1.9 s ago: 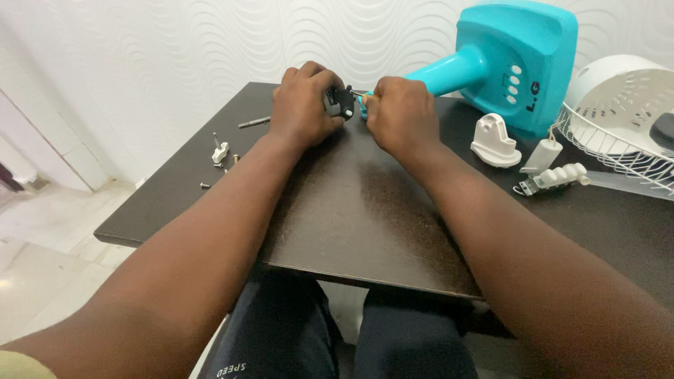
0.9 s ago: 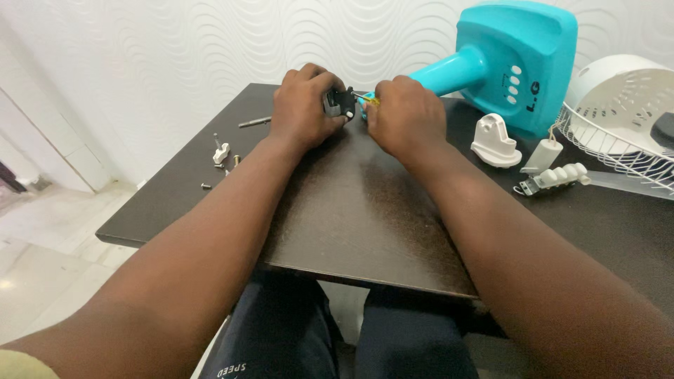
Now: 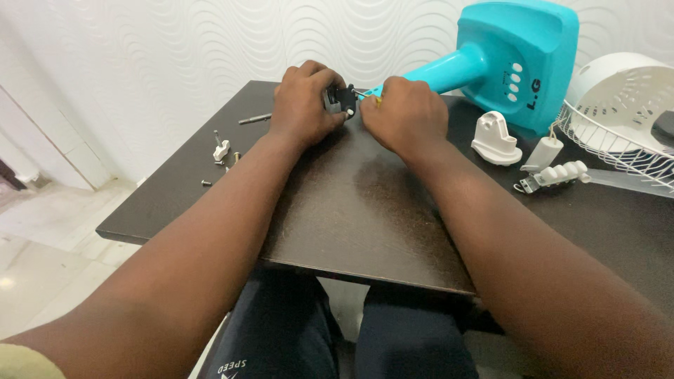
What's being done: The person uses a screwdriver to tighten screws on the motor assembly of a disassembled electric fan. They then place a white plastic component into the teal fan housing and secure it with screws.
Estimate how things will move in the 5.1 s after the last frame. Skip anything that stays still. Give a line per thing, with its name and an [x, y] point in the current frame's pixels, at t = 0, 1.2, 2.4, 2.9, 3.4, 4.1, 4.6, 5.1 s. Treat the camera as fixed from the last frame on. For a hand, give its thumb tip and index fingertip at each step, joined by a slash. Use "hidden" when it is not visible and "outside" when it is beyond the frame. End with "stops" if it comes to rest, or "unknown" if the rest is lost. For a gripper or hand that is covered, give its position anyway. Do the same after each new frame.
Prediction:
grey metal fan motor: [331, 99] [330, 98] [331, 103] [330, 103] [330, 103] [300, 88] [300, 86] [286, 93]
yellow screwdriver: [376, 98] [369, 94] [382, 91] [384, 91] [384, 85] [391, 87] [386, 103] [376, 118]
left hand: [342, 116]/[341, 89] [342, 115]/[338, 86] [353, 129]/[346, 72] [354, 134]/[342, 78] [342, 128]/[342, 77] [326, 106]/[294, 63] [317, 102]/[296, 63] [335, 102]/[354, 87]
right hand: [370, 99]/[388, 104] [375, 90]/[386, 114] [363, 108]/[373, 99] [364, 109]/[376, 104] [374, 96]/[378, 104] [380, 99]/[382, 107] [377, 112]/[387, 111] [380, 128]/[382, 126]

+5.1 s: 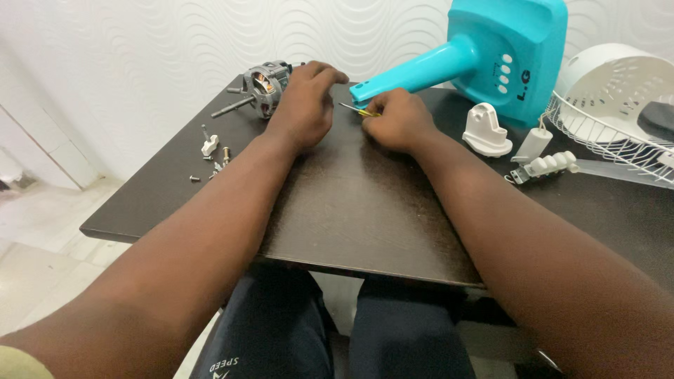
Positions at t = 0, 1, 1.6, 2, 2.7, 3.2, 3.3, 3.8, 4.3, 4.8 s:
yellow screwdriver: [365, 113] [381, 129] stops
teal fan housing: [491, 56] [491, 56] [491, 56] [491, 56] [492, 49] [479, 40] [475, 41] [458, 43] [451, 52] [430, 59]
left hand: [324, 97]/[343, 81] [373, 93]/[352, 80] [372, 100]/[350, 87] [369, 105]/[351, 89] [359, 105]/[346, 79] [356, 101]/[342, 77] [359, 101]/[343, 75] [356, 90]/[345, 70] [325, 24]/[360, 42] [306, 20]/[353, 30]
right hand: [370, 124]/[372, 121] [384, 101]/[391, 108] [413, 87]/[415, 97] [421, 81]/[437, 86] [425, 64]/[434, 72] [425, 55]/[439, 59] [421, 56]/[449, 55] [413, 60]/[427, 57] [396, 64]/[410, 57] [390, 77]/[399, 59]

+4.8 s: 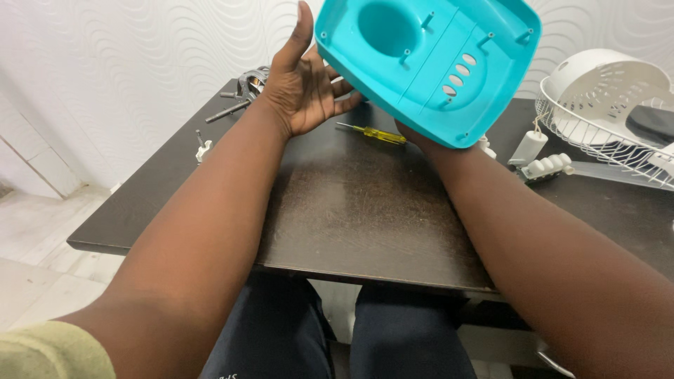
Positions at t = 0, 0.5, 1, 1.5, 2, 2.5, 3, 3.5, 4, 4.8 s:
yellow screwdriver: [378, 134] [378, 134] [378, 134] hidden hidden hidden hidden hidden [506, 66] [417, 99]
teal fan housing: [427, 58] [421, 57] [416, 55] [409, 70] [394, 77] [395, 80] [395, 72] [394, 72] [391, 70] [393, 63]
left hand: [299, 19]/[346, 29] [281, 16]/[361, 45] [270, 12]/[350, 35] [344, 63]/[348, 68] [340, 69]/[337, 69] [343, 70]/[334, 67] [340, 70]/[327, 67] [340, 69]/[325, 65] [336, 69]/[322, 67] [340, 83]/[328, 66]
right hand: [385, 76]/[393, 58] [379, 84]/[380, 80] [396, 81]/[388, 89] [431, 53]/[412, 69] [439, 53]/[417, 58] [451, 67]/[423, 69] [492, 64]/[456, 76] [499, 52]/[471, 95] [490, 68]/[493, 65] [393, 108]/[401, 99]

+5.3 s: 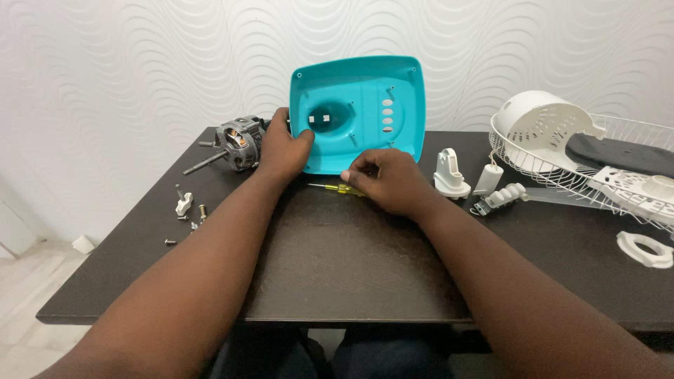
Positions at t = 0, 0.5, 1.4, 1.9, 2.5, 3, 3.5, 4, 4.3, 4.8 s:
white cylindrical capacitor with wires: [489, 179] [489, 179] [489, 179] [489, 179] hidden hidden [374, 168] [356, 168] [345, 164] [344, 160]
left hand: [308, 134]/[297, 113] [307, 134]/[299, 115] [306, 135]/[299, 114] [308, 134]/[293, 113] [308, 133]/[295, 114] [311, 125]/[296, 114] [313, 125]/[294, 114] [310, 129]/[294, 115] [307, 126]/[283, 83] [324, 117]/[330, 95]
right hand: [345, 178]/[354, 175] [412, 138]/[419, 139] [344, 180]/[345, 173] [383, 141]/[389, 146] [467, 151]/[474, 141] [467, 121]/[453, 103] [383, 127]/[370, 115] [366, 154]/[365, 141] [354, 161]/[355, 151] [349, 173]/[350, 155]

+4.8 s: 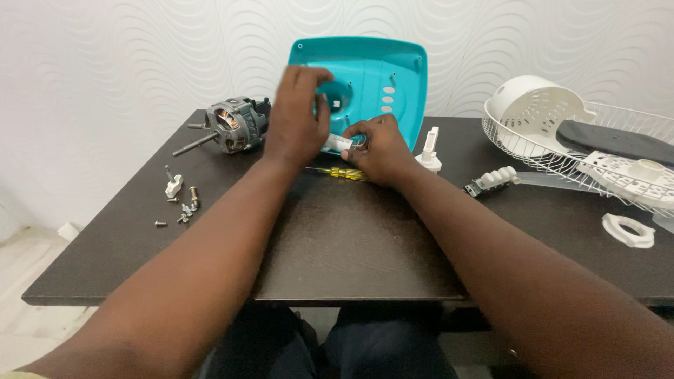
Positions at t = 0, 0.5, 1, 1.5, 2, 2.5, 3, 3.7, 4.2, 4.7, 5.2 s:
white cylindrical capacitor with wires: [339, 143] [339, 132] [350, 135] stops
left hand: [320, 100]/[325, 76] [349, 130]/[340, 112] [342, 122]/[341, 111] [344, 120]/[340, 117] [341, 119]/[344, 115] [337, 124]/[339, 115] [339, 121]/[339, 118] [340, 119]/[339, 115] [345, 131]/[339, 118] [341, 125]/[338, 116] [340, 119]/[338, 117]
right hand: [344, 157]/[346, 139] [355, 131]/[351, 129] [346, 142]/[351, 128] [347, 137]/[349, 122] [349, 138]/[353, 125] [347, 146]/[350, 129] [348, 142]/[352, 127] [348, 142]/[353, 122] [349, 141]/[355, 123] [345, 145]/[350, 126] [346, 146]/[355, 128]

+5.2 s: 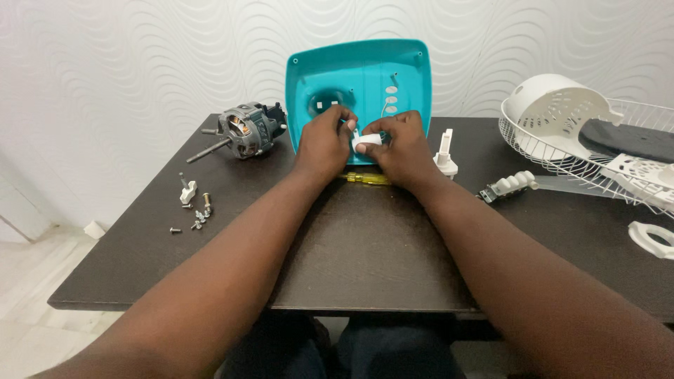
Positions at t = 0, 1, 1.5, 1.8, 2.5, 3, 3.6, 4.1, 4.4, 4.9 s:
left hand: [352, 123]/[350, 121] [353, 125]/[352, 122] [353, 124]/[351, 121] [352, 123]/[351, 121] [353, 129]/[353, 119] [353, 127]/[351, 121] [350, 126]/[349, 120] [346, 138]/[342, 126] [328, 162]/[323, 152] [258, 197]/[255, 193]

